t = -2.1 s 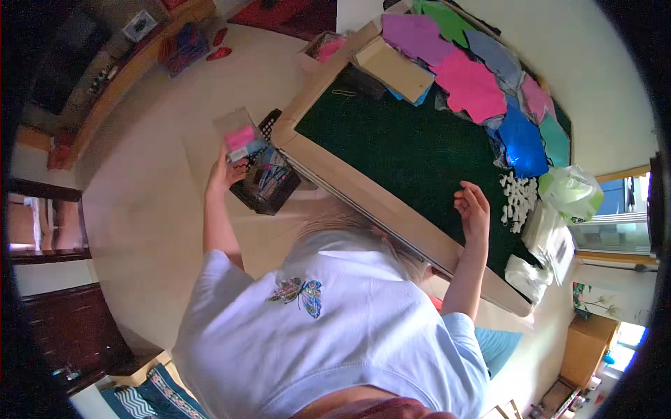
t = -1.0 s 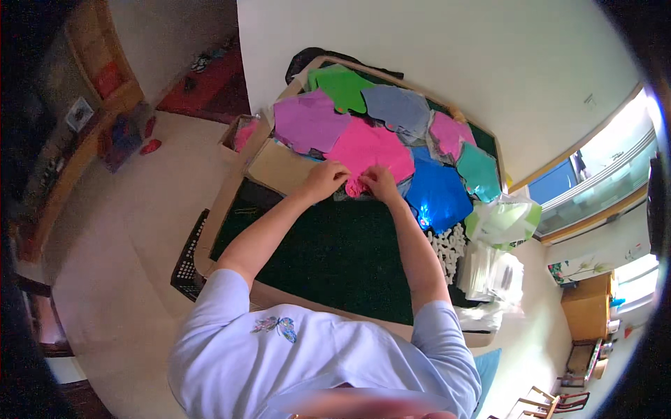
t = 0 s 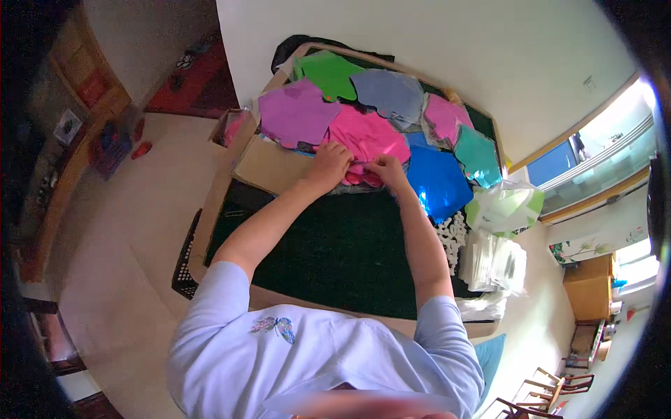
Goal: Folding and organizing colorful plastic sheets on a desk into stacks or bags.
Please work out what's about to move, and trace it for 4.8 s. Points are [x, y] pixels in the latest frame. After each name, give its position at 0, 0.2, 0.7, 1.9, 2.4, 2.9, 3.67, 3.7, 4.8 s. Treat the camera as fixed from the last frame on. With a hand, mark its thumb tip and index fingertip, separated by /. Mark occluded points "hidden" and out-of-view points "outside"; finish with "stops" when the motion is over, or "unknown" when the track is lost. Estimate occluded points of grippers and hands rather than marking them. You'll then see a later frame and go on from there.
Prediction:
hot pink foil sheet: [365, 141] [363, 144] [361, 144] [368, 217] [343, 244] [353, 249] stops
purple foil sheet: [297, 113] [297, 113] [297, 113] [297, 113] [297, 113] [297, 113] [290, 106] [288, 105] [354, 54]
left hand: [347, 165]/[351, 156] [346, 168]/[346, 156] [331, 166]/[331, 162] [326, 170]/[337, 182] [304, 225]/[305, 209] [273, 143]/[275, 140] [269, 115]/[267, 112] [268, 114]/[266, 110] [290, 110]/[291, 96]
right hand: [365, 167]/[370, 168] [371, 159]/[370, 159] [354, 171]/[357, 172] [370, 267]/[369, 260] [352, 239]/[356, 220] [318, 138]/[324, 121] [280, 116]/[280, 108] [280, 117]/[280, 111] [359, 20]/[362, 19]

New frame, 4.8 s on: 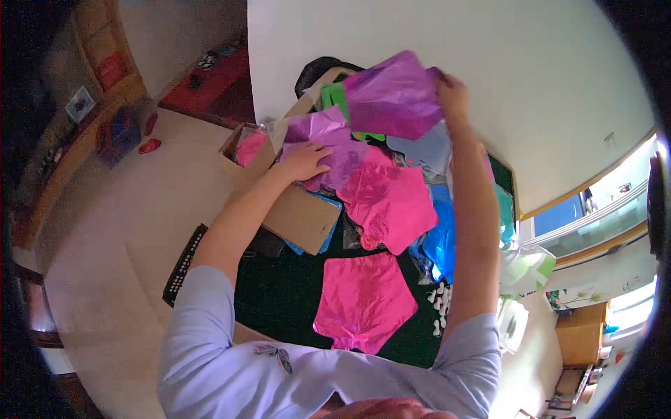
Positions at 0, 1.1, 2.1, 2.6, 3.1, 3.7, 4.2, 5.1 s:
purple foil sheet: [394, 96] [372, 111] [424, 130] [448, 141] [447, 142] hidden hidden [515, 214]
green foil sheet: [334, 98] [334, 98] [503, 160] hidden hidden hidden hidden hidden
grey-blue foil sheet: [421, 150] [421, 150] [421, 150] hidden hidden [435, 133] [534, 181] hidden
left hand: [328, 171]/[330, 150] [358, 112]/[358, 112] [409, 141]/[412, 134] [456, 172]/[454, 172] [457, 159]/[455, 158] [451, 161]/[454, 155] [470, 176]/[473, 170] [523, 232]/[521, 232]
right hand: [436, 78]/[438, 76] [363, 120]/[363, 119] [529, 142]/[528, 143] [468, 165]/[463, 158] [461, 162]/[458, 157] [485, 143]/[484, 143] [563, 190]/[562, 189] [523, 235]/[522, 232]

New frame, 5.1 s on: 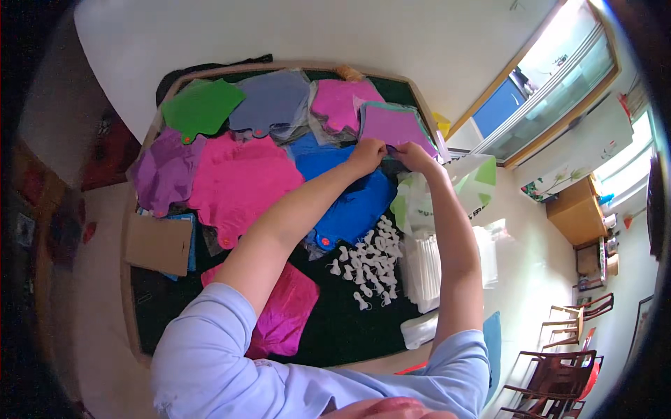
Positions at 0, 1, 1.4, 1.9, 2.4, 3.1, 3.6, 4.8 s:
purple foil sheet: [396, 128] hidden hidden [255, 306] [277, 330] [225, 415] outside [282, 296]
teal foil sheet: hidden [462, 87] [452, 104] hidden hidden hidden hidden [311, 319]
shiny blue foil sheet: [354, 204] [354, 204] [354, 204] [354, 204] [342, 223] [267, 339] hidden hidden
left hand: [383, 153]/[382, 154] [379, 165]/[385, 152] [352, 191]/[360, 172] [276, 343]/[280, 331] [275, 359]/[270, 351] [281, 358]/[278, 349] [144, 369]/[197, 386] [152, 344]/[144, 334]
right hand: [395, 156]/[394, 152] [497, 71]/[496, 76] [495, 86]/[491, 81] [299, 334]/[286, 323] [293, 363]/[291, 353] [303, 337]/[310, 324] outside [333, 176]/[334, 159]

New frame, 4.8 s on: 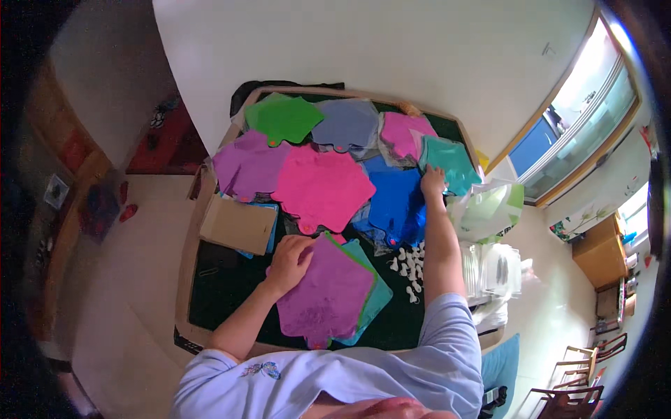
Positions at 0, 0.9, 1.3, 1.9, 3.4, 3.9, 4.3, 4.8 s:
clear bag of magenta sheets: [406, 134] [405, 110] [386, 92] [285, 261] [344, 256] [336, 260] [349, 251] [353, 253]
left hand: [311, 254]/[313, 242] [297, 234]/[297, 227] [278, 272]/[278, 263] [187, 362]/[185, 334] [239, 374]/[244, 368] [247, 365]/[253, 360] [250, 367]/[256, 363] [243, 368]/[249, 368]
right hand: [427, 174]/[427, 165] [414, 118]/[415, 118] [408, 71]/[405, 68] [313, 387]/[308, 348] [347, 367]/[353, 347] [351, 359]/[357, 339] [354, 356]/[363, 334] [360, 353]/[360, 336]

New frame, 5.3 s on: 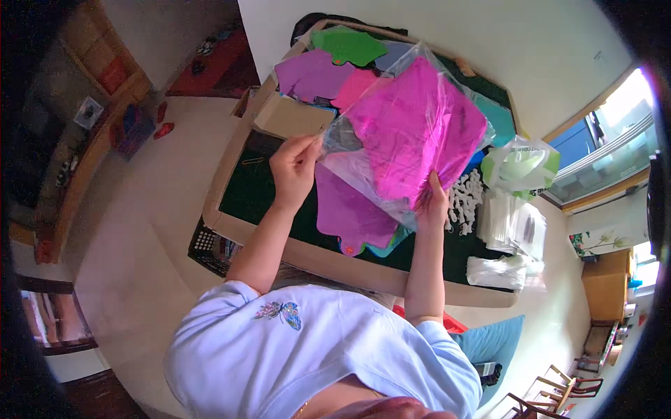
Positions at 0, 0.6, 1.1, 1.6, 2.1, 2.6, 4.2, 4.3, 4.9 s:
clear bag of magenta sheets: [412, 133] [429, 142] [446, 150] [463, 157] [442, 146] [453, 138] [439, 140] [439, 140] [447, 144]
left hand: [318, 142]/[320, 138] [362, 137]/[363, 130] [370, 146]/[372, 139] [243, 127]/[244, 123] [352, 126]/[366, 138] [356, 129]/[368, 130] [335, 138]/[354, 144] [337, 139]/[353, 146] [349, 159]/[346, 173]
right hand: [434, 172]/[433, 159] [446, 175]/[441, 165] [457, 184]/[455, 172] [472, 183]/[470, 174] [461, 188]/[450, 174] [467, 179]/[458, 165] [459, 183]/[452, 169] [458, 182]/[452, 168] [471, 183]/[470, 169]

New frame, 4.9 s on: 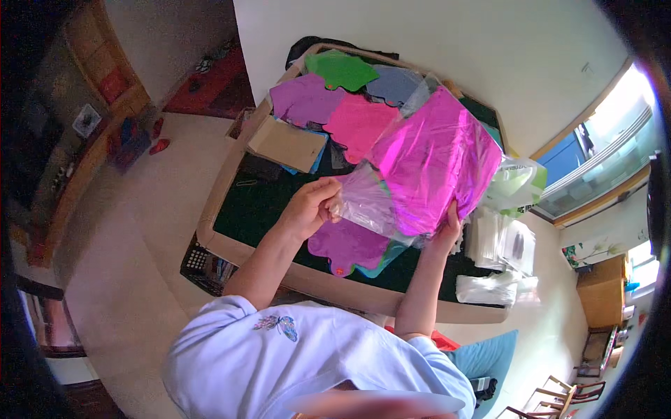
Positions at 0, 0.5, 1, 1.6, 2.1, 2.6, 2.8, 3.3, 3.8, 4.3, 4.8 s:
clear bag of magenta sheets: [430, 168] [435, 165] [434, 164] [422, 163] [422, 163] [422, 168] [413, 170] [410, 167] [421, 168] stops
left hand: [337, 183]/[335, 195] [328, 198]/[325, 211] [365, 202]/[364, 168] [350, 196]/[356, 167] [340, 187]/[348, 166] [339, 206]/[335, 208] [335, 214]/[329, 221] [333, 200]/[334, 207] [358, 196]/[356, 169] [370, 197]/[374, 186] [368, 192]/[372, 186]
right hand: [454, 203]/[454, 189] [458, 205]/[458, 192] [454, 203]/[447, 188] [446, 197]/[440, 185] [445, 198]/[440, 185] [451, 199]/[445, 188] [445, 198]/[441, 189] [440, 197]/[432, 187] [445, 197]/[435, 186] [440, 194]/[431, 183] [440, 195]/[433, 183]

